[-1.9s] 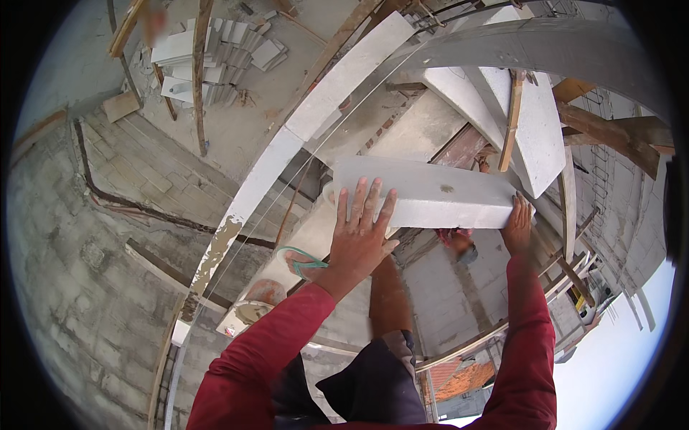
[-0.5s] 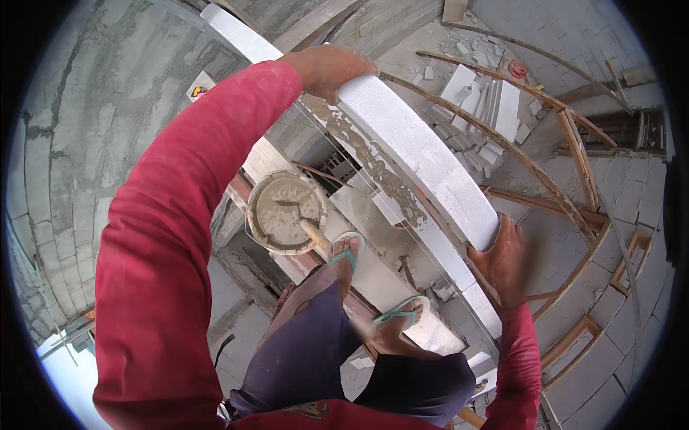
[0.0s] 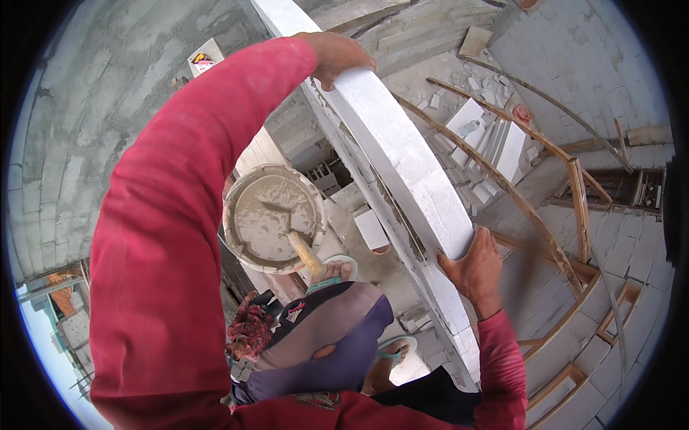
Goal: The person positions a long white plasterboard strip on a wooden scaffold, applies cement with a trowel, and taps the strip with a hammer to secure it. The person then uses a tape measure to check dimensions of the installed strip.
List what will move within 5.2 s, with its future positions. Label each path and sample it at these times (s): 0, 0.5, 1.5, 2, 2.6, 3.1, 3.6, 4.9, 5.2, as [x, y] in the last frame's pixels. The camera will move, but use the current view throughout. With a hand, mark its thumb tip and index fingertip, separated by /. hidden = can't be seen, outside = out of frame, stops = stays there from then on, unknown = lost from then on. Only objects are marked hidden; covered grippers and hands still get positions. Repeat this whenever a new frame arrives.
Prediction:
long white block: [407, 150] [402, 153] [399, 155] [399, 156] [391, 155] [391, 159] [391, 157] [393, 188] [391, 185]
left hand: [324, 87]/[365, 70] [320, 89]/[361, 71] [324, 85]/[353, 75] [324, 85]/[353, 76] [328, 48]/[301, 21] [369, 116]/[329, 112] [368, 118]/[331, 110] [345, 110]/[332, 113] [334, 104]/[327, 106]
right hand: [442, 254]/[473, 233] [430, 254]/[462, 235] [426, 253]/[458, 233] [424, 251]/[457, 234] [426, 245]/[455, 235] [436, 236]/[451, 221] [433, 238]/[449, 222] [528, 320]/[540, 305] outside

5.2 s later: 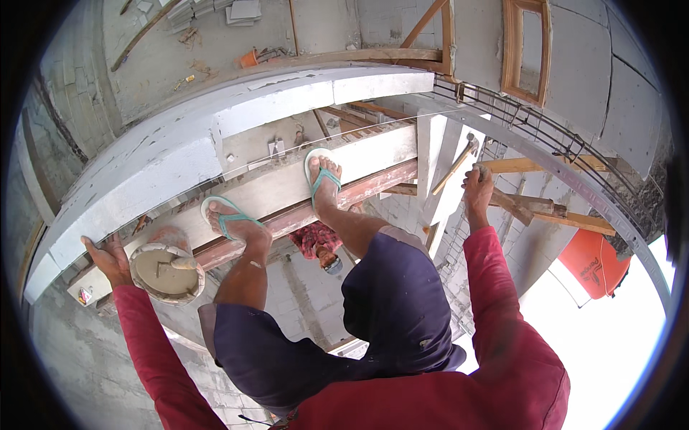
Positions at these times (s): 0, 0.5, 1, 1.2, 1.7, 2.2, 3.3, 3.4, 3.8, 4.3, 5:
long white block: [135, 177] [126, 197] [126, 197] [126, 197] [126, 197] [126, 197] [130, 183] [131, 182] [116, 191] [113, 202] [113, 202]
claw hammer with wooden handle: [456, 164] [460, 166] [416, 209] [376, 193] [345, 212] [348, 171] [301, 164] [305, 160] [293, 152] [386, 194] [413, 229]
left hand: [84, 234]/[89, 223] [80, 239]/[86, 228] [86, 238]/[95, 225] [89, 234]/[99, 222] [101, 202]/[112, 212] [103, 199]/[108, 212] [100, 200]/[105, 215] [103, 199]/[107, 215] [100, 197]/[110, 209] [204, 157]/[214, 173] [270, 263]/[257, 256]
right hand: [474, 169]/[471, 167] [457, 164]/[462, 166] [415, 216]/[416, 221] [374, 203]/[377, 208] [348, 225]/[350, 226] [348, 169]/[345, 178] [275, 142]/[265, 160] [282, 139]/[271, 153] [278, 137]/[272, 148] [370, 188]/[373, 196] [421, 246]/[431, 248]

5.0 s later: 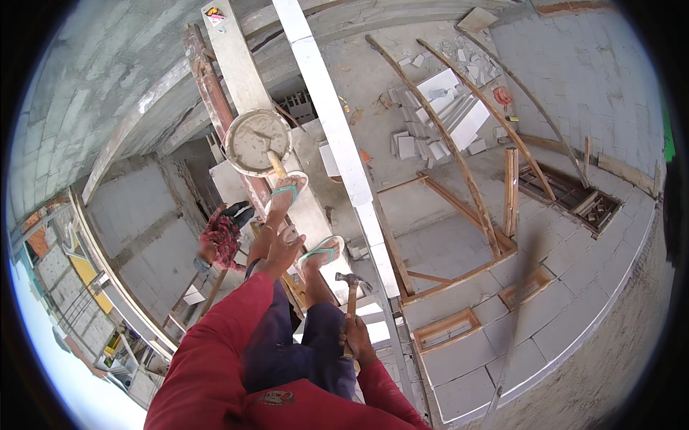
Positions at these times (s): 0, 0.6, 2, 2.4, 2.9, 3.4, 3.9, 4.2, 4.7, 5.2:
claw hammer with wooden handle: [351, 306] [376, 330] [335, 295] [329, 296] [337, 294] [376, 272] [383, 252] [372, 230] stops
left hand: [303, 237]/[292, 224] [253, 276]/[249, 268] [186, 214]/[189, 210] [198, 192]/[201, 184] [236, 211]/[237, 203] [329, 210]/[319, 204] [354, 145]/[329, 136] stops
right hand: [348, 313]/[345, 320] [370, 333]/[369, 339] [323, 303]/[322, 304] [315, 301]/[310, 309] [325, 302]/[326, 306] [365, 292]/[374, 291] [385, 251]/[381, 253] [375, 233]/[377, 235] stops

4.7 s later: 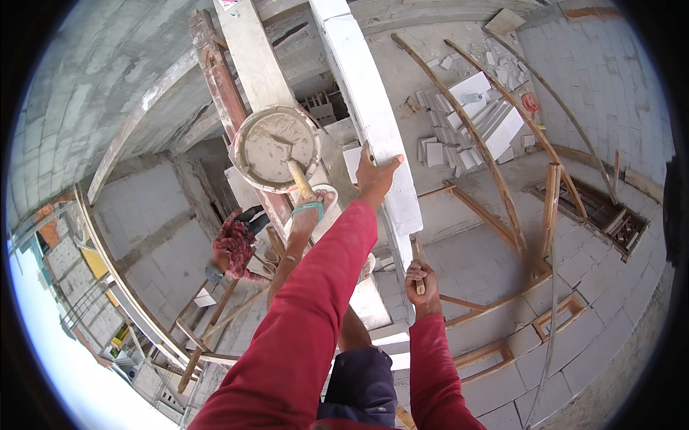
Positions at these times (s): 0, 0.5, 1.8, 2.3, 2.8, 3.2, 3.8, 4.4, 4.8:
claw hammer with wooden handle: [417, 263] [416, 260] [420, 270] [431, 330] [423, 340] [427, 358] [427, 365] [461, 364] [413, 267]
left hand: [400, 158]/[370, 143] [400, 159]/[371, 144] [400, 157]/[368, 142] [376, 275]/[358, 254] [234, 336]/[231, 324] [235, 351]/[230, 339] [231, 361]/[225, 344] [268, 356]/[268, 344] [246, 335]/[249, 324]
right hand: [418, 259]/[420, 263] [417, 260]/[418, 264] [423, 270]/[422, 273] [431, 325]/[429, 329] [416, 340]/[412, 346] [416, 355]/[413, 360] [417, 363]/[414, 368] [452, 362]/[453, 367] [411, 289]/[427, 283]

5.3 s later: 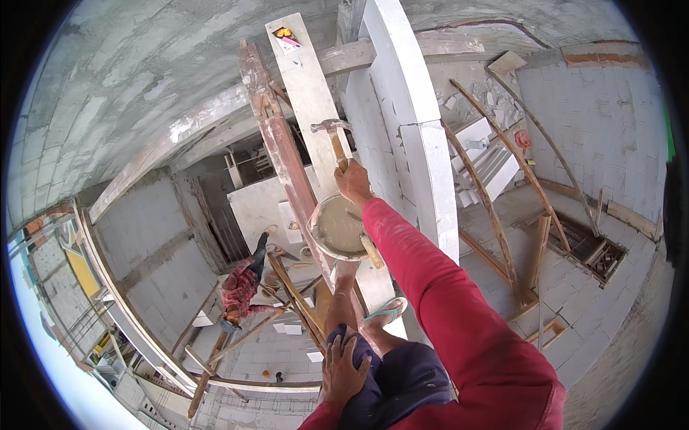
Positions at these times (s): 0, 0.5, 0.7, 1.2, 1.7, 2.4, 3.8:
claw hammer with wooden handle: [337, 146] [319, 129] [320, 131] [323, 140] stops
round mortar bucket: [342, 227] [342, 227] [342, 227] [342, 227] [353, 227] [397, 332] [388, 343]
trowel with wooden handle: [364, 236] [364, 236] [364, 236] [364, 236] [359, 237] [391, 346] [429, 294]
left hand: [368, 359]/[352, 338] [351, 338]/[342, 330] [346, 347]/[332, 329] [298, 232]/[284, 225] [351, 236]/[335, 232] [392, 351]/[384, 351] [384, 298]/[391, 282]
right hand: [336, 170]/[346, 170] [318, 158]/[326, 154] [323, 156]/[332, 149] [377, 277]/[383, 267] [354, 255]/[359, 248] [379, 351]/[375, 349] [423, 291]/[424, 283]

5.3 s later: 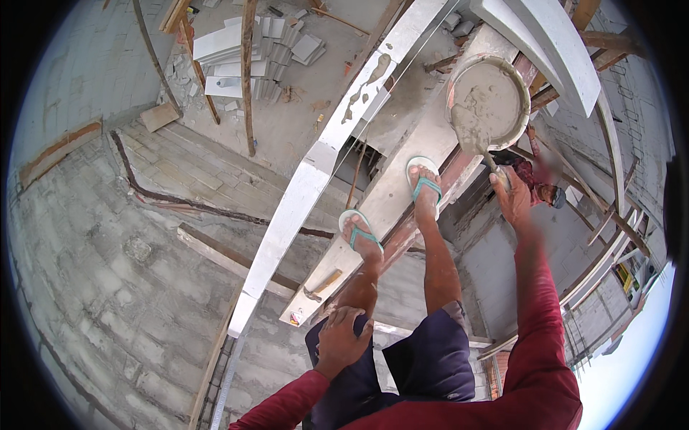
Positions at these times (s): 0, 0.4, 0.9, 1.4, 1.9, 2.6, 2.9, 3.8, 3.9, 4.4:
trowel with wooden handle: [477, 138] [369, 131] [374, 101] [486, 122] [463, 133] [361, 109] [391, 143] [367, 123] [354, 130] [399, 93]
right hand: [490, 175]/[496, 169] [394, 142]/[386, 131] [403, 112]/[393, 100] [486, 165]/[496, 157] [471, 172]/[466, 173] [377, 132]/[360, 142] [408, 165]/[407, 165] [375, 156]/[368, 160] [362, 159]/[352, 165] [408, 119]/[404, 126]

